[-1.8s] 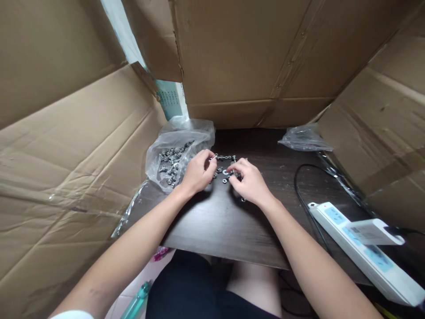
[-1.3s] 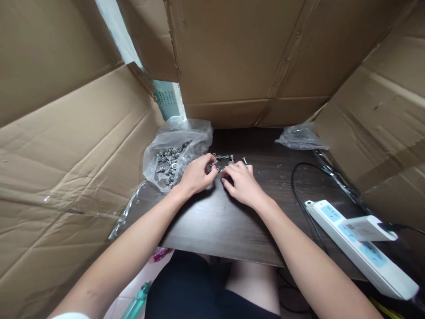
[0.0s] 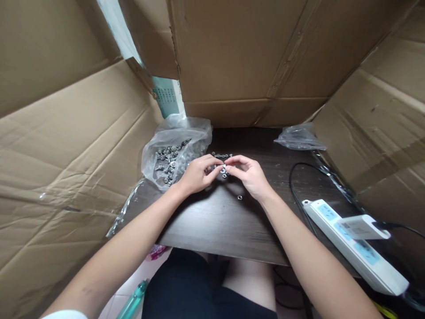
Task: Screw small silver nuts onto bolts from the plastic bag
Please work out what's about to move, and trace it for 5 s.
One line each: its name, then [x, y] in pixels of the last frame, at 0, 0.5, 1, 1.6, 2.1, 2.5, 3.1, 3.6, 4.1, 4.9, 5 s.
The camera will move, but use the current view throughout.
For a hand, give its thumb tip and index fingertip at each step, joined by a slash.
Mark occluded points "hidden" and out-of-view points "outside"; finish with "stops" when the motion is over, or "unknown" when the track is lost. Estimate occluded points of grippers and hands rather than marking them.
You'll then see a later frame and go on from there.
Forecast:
left hand: [222, 168]/[224, 167] [228, 166]/[230, 167] [229, 167]/[231, 166] [226, 166]/[225, 175] [229, 170]/[226, 175] [226, 175]/[226, 175] [226, 178]/[222, 177] [221, 181]/[222, 177] [220, 170]/[220, 177] [215, 161]/[213, 168] [215, 162]/[213, 168]
right hand: [223, 169]/[225, 164] [227, 163]/[219, 156] [225, 163]/[214, 156] [226, 164]/[217, 162] [225, 166]/[217, 161] [223, 164]/[213, 165] [219, 167]/[217, 172] [219, 167]/[217, 172] [221, 167]/[218, 175] [234, 174]/[225, 181] [234, 175]/[226, 183]

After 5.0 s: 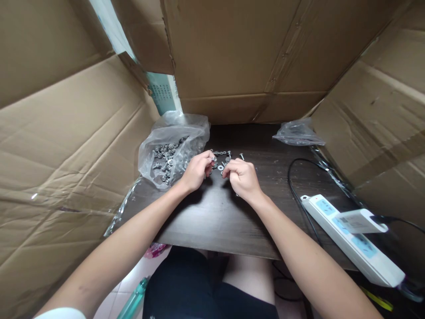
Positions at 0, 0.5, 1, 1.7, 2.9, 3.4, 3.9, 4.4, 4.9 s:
small silver bolt: [213, 159] [218, 169] hidden hidden hidden hidden hidden hidden hidden
flat silver washer: hidden [224, 170] [249, 219] [250, 218] [235, 174] [237, 175] [237, 178] hidden hidden
left hand: [212, 159]/[210, 165] [227, 171]/[215, 174] [228, 173]/[222, 181] [239, 228]/[255, 228] [233, 177]/[231, 172] [236, 181]/[231, 177] [237, 180]/[232, 179] [231, 174]/[221, 179] [209, 163]/[214, 152]
right hand: [232, 172]/[224, 180] [228, 170]/[228, 150] [225, 169]/[222, 159] [237, 160]/[235, 151] [240, 163]/[234, 148] [239, 166]/[235, 147] [241, 166]/[237, 146] [238, 164]/[233, 152] [230, 169]/[226, 176]

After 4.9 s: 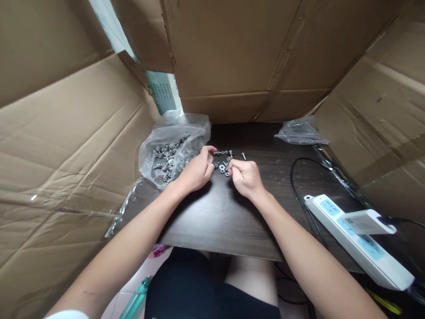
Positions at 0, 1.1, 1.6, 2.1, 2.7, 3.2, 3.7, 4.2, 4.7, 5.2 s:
left hand: [210, 163]/[215, 151] [222, 166]/[221, 169] [218, 166]/[217, 170] [218, 166]/[218, 171] [220, 164]/[221, 167] [218, 166]/[223, 161] [218, 168]/[223, 152] [217, 169]/[221, 148] [216, 167]/[221, 150] [221, 171]/[228, 156]
right hand: [232, 168]/[228, 176] [225, 160]/[224, 159] [220, 161]/[218, 161] [220, 164]/[218, 162] [220, 161]/[221, 160] [223, 163]/[217, 159] [223, 165]/[217, 162] [222, 166]/[218, 165] [222, 165]/[231, 183] [223, 165]/[226, 174]

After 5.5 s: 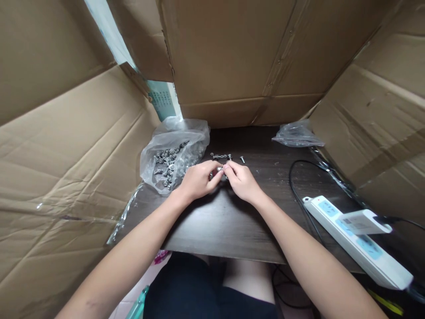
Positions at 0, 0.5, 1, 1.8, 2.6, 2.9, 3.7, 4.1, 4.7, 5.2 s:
left hand: [222, 172]/[223, 171] [225, 172]/[225, 169] [224, 174]/[223, 173] [222, 170]/[220, 169] [216, 166]/[214, 164] [217, 168]/[215, 167] [223, 173]/[222, 171] [220, 171]/[219, 169] [220, 170]/[222, 171] [220, 173]/[218, 178]
right hand: [224, 165]/[230, 176] [224, 163]/[228, 175] [228, 159]/[232, 179] [208, 258]/[222, 274] outside/[165, 312] outside/[166, 311] [226, 156]/[228, 165] [225, 166]/[224, 173] [227, 166]/[227, 174] [222, 166]/[230, 180]

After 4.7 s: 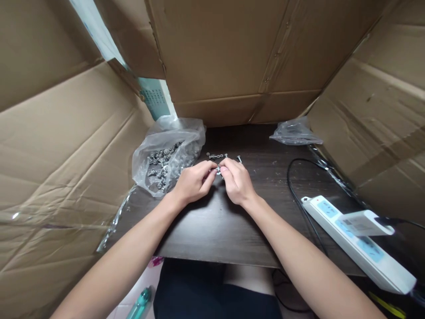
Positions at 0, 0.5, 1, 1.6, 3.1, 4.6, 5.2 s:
left hand: [215, 171]/[217, 171] [215, 174]/[213, 179] [215, 175]/[213, 180] [216, 174]/[213, 180] [216, 176]/[216, 180] stops

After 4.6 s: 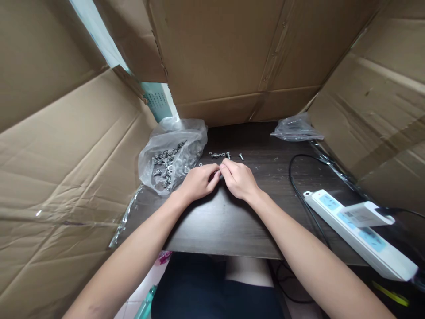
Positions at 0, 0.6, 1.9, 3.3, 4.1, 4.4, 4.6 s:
left hand: [219, 173]/[218, 177] [219, 173]/[220, 177] [219, 174]/[219, 177] [221, 172]/[221, 172] [221, 171]/[225, 163] [221, 171]/[226, 161] [222, 173]/[225, 167]

